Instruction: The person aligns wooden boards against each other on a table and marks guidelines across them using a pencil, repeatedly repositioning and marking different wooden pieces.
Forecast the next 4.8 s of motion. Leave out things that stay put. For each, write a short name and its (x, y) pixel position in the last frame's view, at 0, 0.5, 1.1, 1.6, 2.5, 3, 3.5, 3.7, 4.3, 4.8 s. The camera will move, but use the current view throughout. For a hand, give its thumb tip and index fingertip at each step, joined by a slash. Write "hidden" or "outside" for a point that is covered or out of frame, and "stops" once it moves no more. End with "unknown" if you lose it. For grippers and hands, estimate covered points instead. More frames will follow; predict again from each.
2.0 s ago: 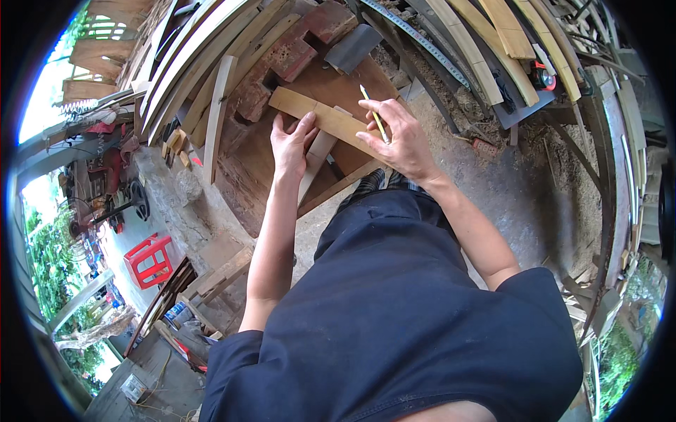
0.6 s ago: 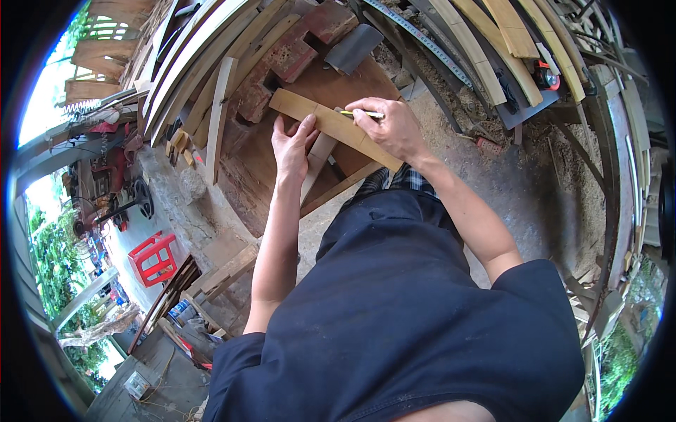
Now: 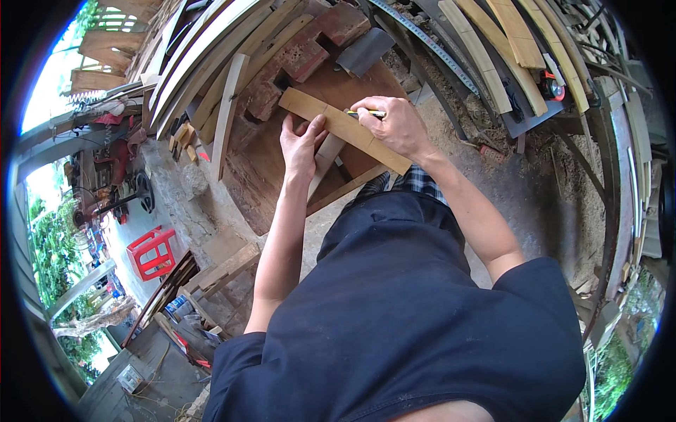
yellow pencil: (367, 113) (369, 113) (377, 115) (373, 112) (393, 120) (416, 152) (331, 189) (319, 200) (320, 195) (323, 201)
short narrow tan board: (346, 128) (347, 127) (347, 128) (348, 127) (348, 114) (371, 114) (294, 193) (289, 206) (292, 196) (291, 199)
pale narrow marked board: (327, 156) (327, 156) (327, 156) (327, 156) (327, 156) (333, 157) (341, 134) (336, 137) stops
left hand: (319, 116)/(302, 107) (320, 116)/(301, 107) (319, 117)/(300, 107) (319, 116)/(299, 107) (301, 132)/(285, 118) (307, 211)/(292, 194) (288, 206)/(280, 189) (267, 207)/(271, 193) (280, 192)/(278, 181) (279, 192)/(278, 181)
right hand: (362, 113)/(358, 109) (365, 112)/(360, 110) (368, 112)/(363, 112) (363, 110)/(360, 111) (377, 152)/(386, 121) (390, 167)/(405, 140) (327, 223)/(326, 195) (317, 234)/(312, 204) (317, 232)/(313, 199) (319, 229)/(314, 192)

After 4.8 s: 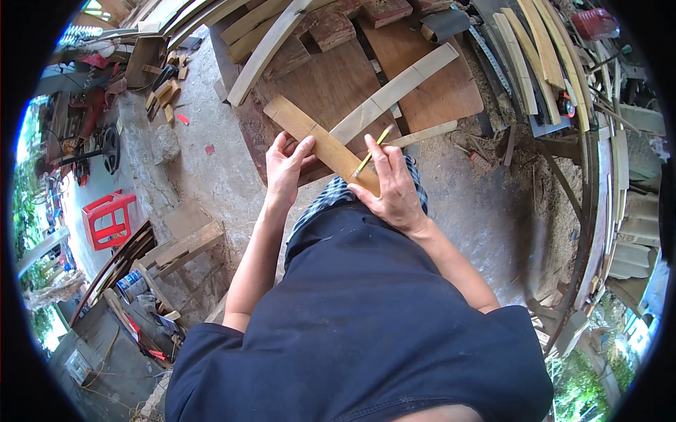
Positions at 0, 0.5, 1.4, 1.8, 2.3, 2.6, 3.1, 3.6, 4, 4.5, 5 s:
yellow pencil: (373, 151) (380, 144) (363, 151) (366, 151) (365, 148) (361, 147) (371, 146) (362, 148) (357, 142) (364, 149) (354, 139)
right hand: (354, 185)/(369, 137) (367, 143)/(366, 134) (355, 149)/(349, 139) (357, 150)/(352, 142) (356, 148)/(351, 139) (353, 148)/(348, 138) (363, 147)/(357, 140) (355, 149)/(349, 139) (351, 144)/(345, 135) (358, 149)/(352, 141) (348, 141)/(343, 131)

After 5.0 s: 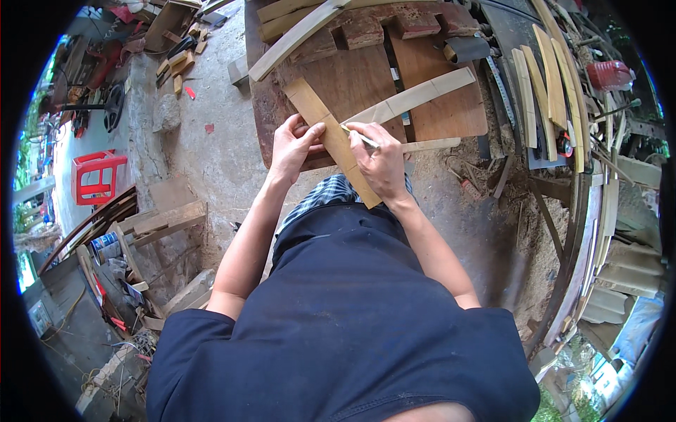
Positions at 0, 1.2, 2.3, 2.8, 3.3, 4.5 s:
yellow pencil: (360, 136) (398, 146) (451, 135) (443, 68) (535, 117) (560, 93)
short narrow tan board: (335, 138) (356, 111) (407, 135) (420, 124) (420, 124) (427, 129)
pale narrow marked board: (406, 100) (406, 100) (391, 87) (433, 97) (527, 84) (551, 79)
wide tan marked board: (552, 75) (552, 75) (552, 75) (552, 75) (552, 75) (540, 44)
left hand: (322, 123)/(317, 114) (337, 110)/(340, 101) (320, 125)/(315, 102) (342, 110)/(336, 80) (429, 90)/(426, 66) (390, 146)/(392, 114)
right hand: (354, 137)/(351, 127) (375, 159)/(392, 132) (445, 158)/(448, 127) (435, 123)/(448, 75) (519, 114)/(534, 109) (539, 94)/(552, 93)

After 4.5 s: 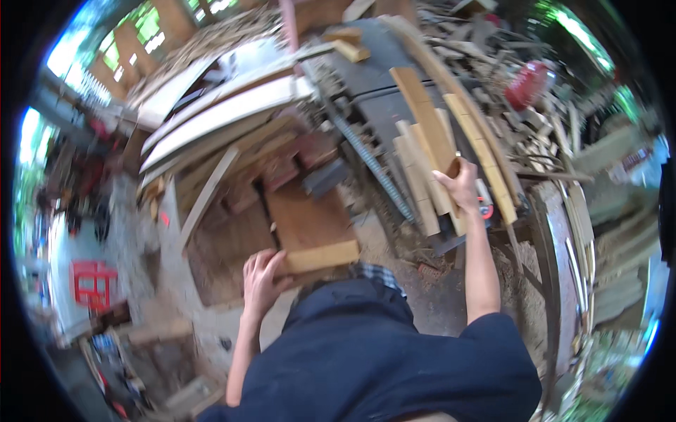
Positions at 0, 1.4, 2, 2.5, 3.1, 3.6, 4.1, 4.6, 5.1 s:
yellow pencil: (458, 158) (311, 239) (331, 263) (302, 284) (293, 290) (294, 290) (294, 288) (304, 291) (290, 278)
short narrow tan board: (315, 258) (270, 258) (297, 247) (268, 271) (258, 270) stops
wide tan marked board: (425, 116) (282, 241) (290, 251) (296, 251) stops
left hand: (288, 279)/(282, 254) (257, 271)/(245, 244) (266, 286)/(242, 252) (261, 277)/(236, 248) (255, 262)/(244, 243) (273, 290)/(248, 249) stops
right hand: (433, 173)/(451, 162) (310, 275)/(309, 245) (317, 284)/(332, 267) (288, 310)/(300, 291) (277, 313)/(291, 288) (277, 314)/(290, 289) (279, 313)/(292, 288) (287, 307)/(301, 283) (282, 277)/(278, 273)

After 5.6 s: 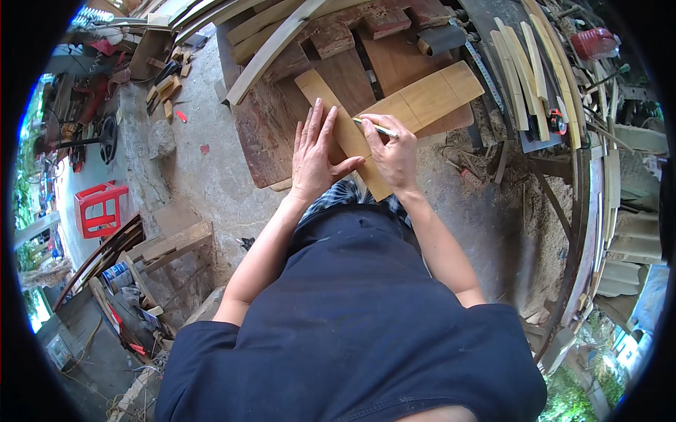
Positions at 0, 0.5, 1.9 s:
yellow pencil: (375, 128) (376, 133) (400, 166)
right hand: (367, 123)/(364, 119) (366, 129)/(366, 123) (388, 160)/(384, 155)

